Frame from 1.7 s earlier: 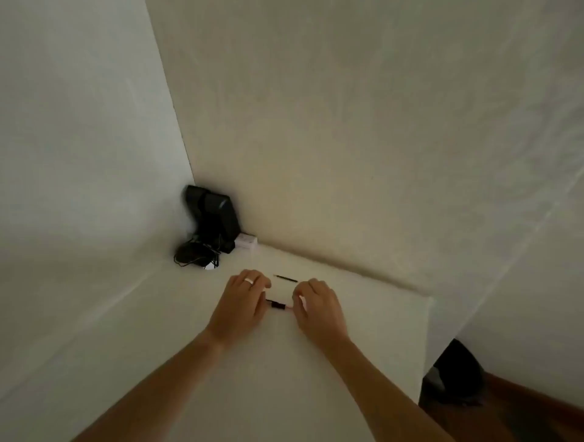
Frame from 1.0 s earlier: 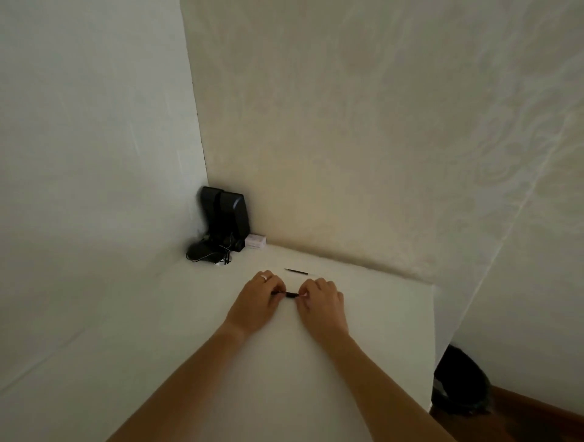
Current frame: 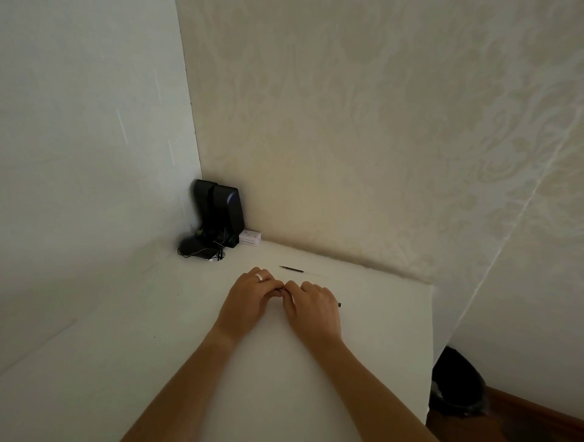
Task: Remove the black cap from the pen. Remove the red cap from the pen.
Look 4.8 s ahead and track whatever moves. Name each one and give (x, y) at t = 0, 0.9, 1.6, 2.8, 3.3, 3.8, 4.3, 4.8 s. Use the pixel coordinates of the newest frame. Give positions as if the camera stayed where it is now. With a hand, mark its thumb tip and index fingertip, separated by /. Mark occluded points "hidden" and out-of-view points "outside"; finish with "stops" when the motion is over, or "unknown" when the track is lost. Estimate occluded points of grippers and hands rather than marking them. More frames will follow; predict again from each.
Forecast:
clear pen barrel with black grip: (311, 297) (313, 294) (309, 294) (307, 299) (312, 302) (320, 303) stops
pen cap with black clip: (259, 282) (235, 275) hidden (233, 280) stops
silver pen tip cone: hidden (284, 286) (280, 286) (280, 292) (277, 290) (262, 272) (258, 272) (255, 272)
left hand: (279, 287)/(283, 286) (231, 286)/(236, 285) (254, 278)/(255, 267) (273, 288)/(275, 291) (274, 286)/(277, 288) (259, 278)/(263, 265) (245, 267)/(253, 262) (248, 269)/(255, 271)
right hand: (289, 292)/(292, 298) (301, 293)/(298, 292) (298, 291)/(294, 291) (286, 294)/(293, 291) (289, 289)/(292, 297) (296, 293)/(300, 301) stops

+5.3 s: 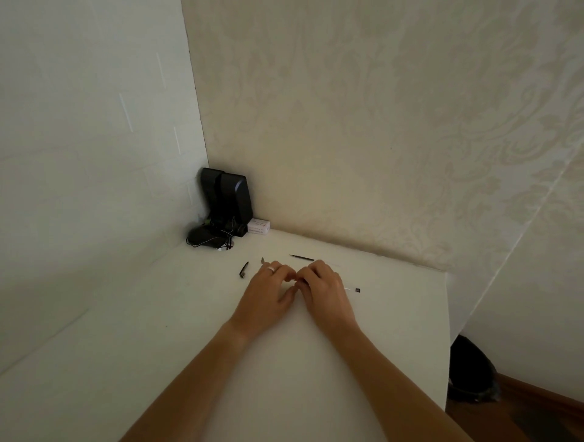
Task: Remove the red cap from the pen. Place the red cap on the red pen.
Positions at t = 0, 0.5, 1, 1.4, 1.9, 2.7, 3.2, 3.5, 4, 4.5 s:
clear pen barrel with black grip: (328, 285) (331, 283) (336, 284) (346, 284) (343, 284) (338, 290) (339, 287) (345, 284) (341, 285) (334, 283)
red ink refill: (296, 279) (293, 277) (283, 273) (261, 257) (270, 274) hidden hidden hidden hidden (263, 266)
black ink refill: (304, 258) (304, 258) (304, 258) (304, 258) (304, 258) (304, 258) (304, 258) (284, 269) (272, 276) (266, 275)
left hand: (293, 286)/(296, 277) (283, 276)/(285, 278) (259, 269)/(265, 269) (241, 274)/(248, 267) (257, 289)/(260, 281) (284, 264)/(293, 255) (278, 260)/(290, 259) (253, 282)/(268, 270) (243, 289)/(256, 270) (243, 273)/(255, 270)
right hand: (302, 281)/(299, 279) (303, 278)/(301, 279) (313, 273)/(312, 280) (325, 272)/(323, 277) (319, 275)/(319, 281) (315, 276)/(317, 281) (316, 274)/(318, 277) (322, 275)/(323, 278) (318, 277)/(317, 279) (309, 278)/(308, 280)

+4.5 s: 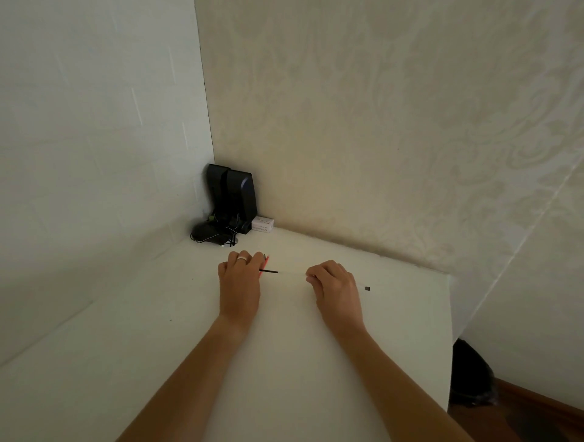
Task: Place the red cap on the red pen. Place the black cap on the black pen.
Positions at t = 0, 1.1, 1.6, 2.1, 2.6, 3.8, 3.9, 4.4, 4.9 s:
clear pen barrel with black grip: (339, 282) (329, 287) (329, 284) (330, 283) (331, 284) (327, 283) (327, 287) stops
silver pen tip cone: (266, 257) (266, 257) (266, 257) (276, 264) (285, 272) (297, 276) stops
black ink refill: (271, 272) (300, 280) (297, 275) (300, 274) (300, 275) hidden hidden hidden hidden
left hand: (249, 269)/(260, 266) (289, 277)/(296, 274) (258, 260)/(265, 249) (264, 253)/(269, 253) (277, 272)/(285, 267) (292, 274)/(296, 273) (294, 274)/(296, 273) (292, 274)/(295, 273) (289, 274)/(292, 274)
right hand: (314, 276)/(312, 278) (304, 283)/(306, 280) (305, 275)/(307, 278) (306, 274)/(309, 278) (308, 277)/(311, 279) (307, 274)/(307, 280) (303, 276)/(306, 274) (307, 282)/(311, 280) (306, 275)/(309, 283)

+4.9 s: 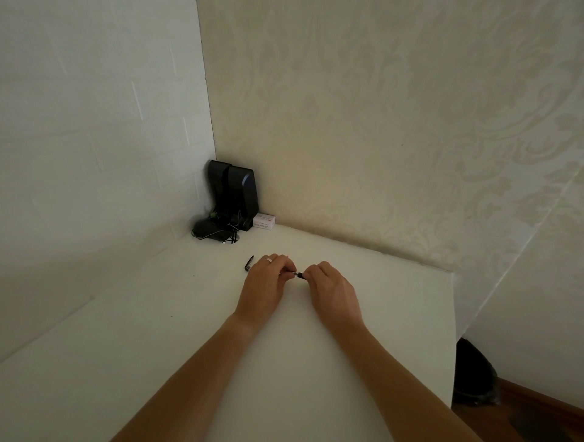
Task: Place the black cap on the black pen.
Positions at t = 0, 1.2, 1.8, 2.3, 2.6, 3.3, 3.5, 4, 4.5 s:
pen cap with black clip: (249, 263) (249, 263) (255, 259) (289, 263) (292, 267) (291, 273) stops
left hand: (290, 271)/(294, 271) (293, 270)/(294, 273) (255, 263)/(255, 259) (286, 263)/(289, 258) (288, 267)/(293, 262) (289, 275)/(296, 273) (291, 275)/(295, 274) (284, 269)/(290, 267) (286, 273)/(292, 270)
right hand: (308, 272)/(311, 280) (307, 272)/(309, 280) (317, 273)/(316, 276) (317, 271)/(315, 274) (313, 272)/(311, 274) (310, 277)/(313, 280) (308, 273)/(311, 280) (322, 278)/(320, 280) (322, 278)/(320, 280)

